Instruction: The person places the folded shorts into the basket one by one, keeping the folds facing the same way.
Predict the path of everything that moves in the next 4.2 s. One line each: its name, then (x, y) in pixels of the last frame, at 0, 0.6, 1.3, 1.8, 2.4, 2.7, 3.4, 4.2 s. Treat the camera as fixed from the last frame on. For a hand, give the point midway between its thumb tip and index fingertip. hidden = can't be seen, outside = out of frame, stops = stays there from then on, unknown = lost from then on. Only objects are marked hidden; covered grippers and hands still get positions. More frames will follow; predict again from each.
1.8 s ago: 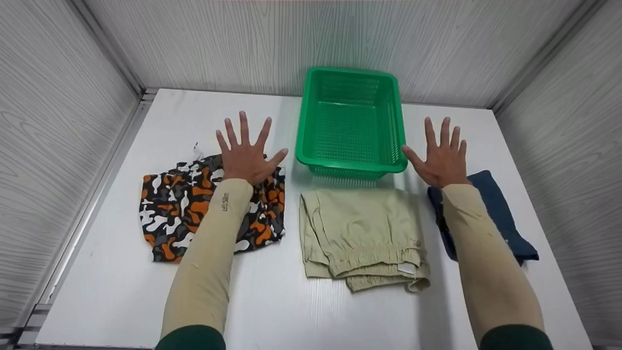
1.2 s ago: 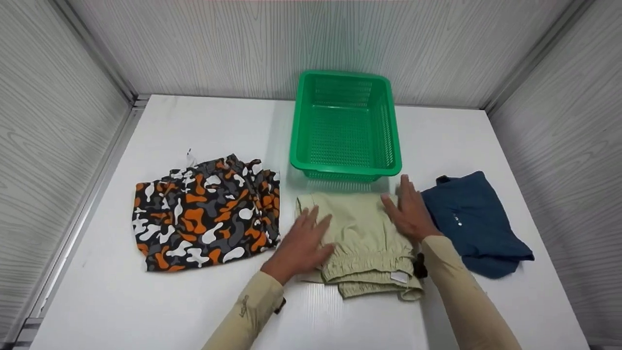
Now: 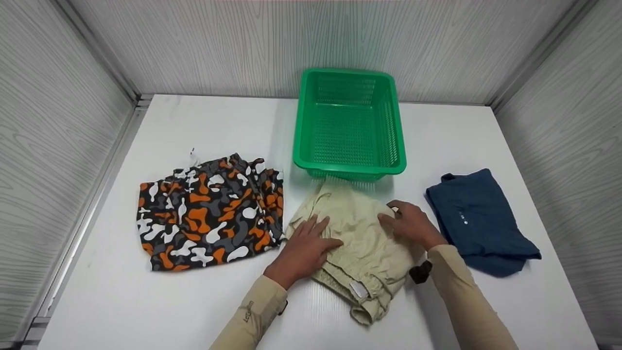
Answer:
beige folded shorts: (356, 248) (354, 248) (351, 246) (351, 248) (349, 247) (350, 249) (356, 244) (375, 125)
left hand: (330, 241) (320, 229) (321, 227) (310, 224) (305, 225) (328, 231) (324, 224) (341, 104)
right hand: (379, 207) (389, 235) (363, 216) (368, 216) (370, 217) (369, 218) (379, 214) (400, 104)

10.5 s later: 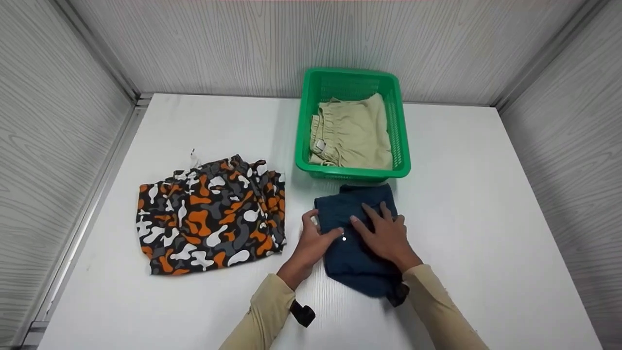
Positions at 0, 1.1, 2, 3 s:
dark blue folded shorts: (360, 239) (356, 239) (354, 240) (365, 146)
left hand: (324, 213) (330, 212) (318, 209) (326, 123)
right hand: (355, 207) (379, 205) (369, 215) (388, 126)

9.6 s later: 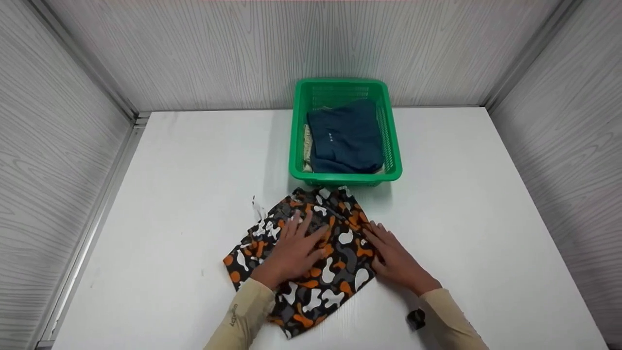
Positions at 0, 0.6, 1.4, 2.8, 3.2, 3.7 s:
orange camouflage folded shorts: (308, 261) (332, 263) (351, 262) (352, 261) (351, 263) (353, 257)
left hand: (321, 232) (313, 243) (326, 253) (318, 226) (315, 222) (308, 216)
right hand: (365, 237) (377, 222) (379, 191) (373, 222) (379, 217) (391, 214)

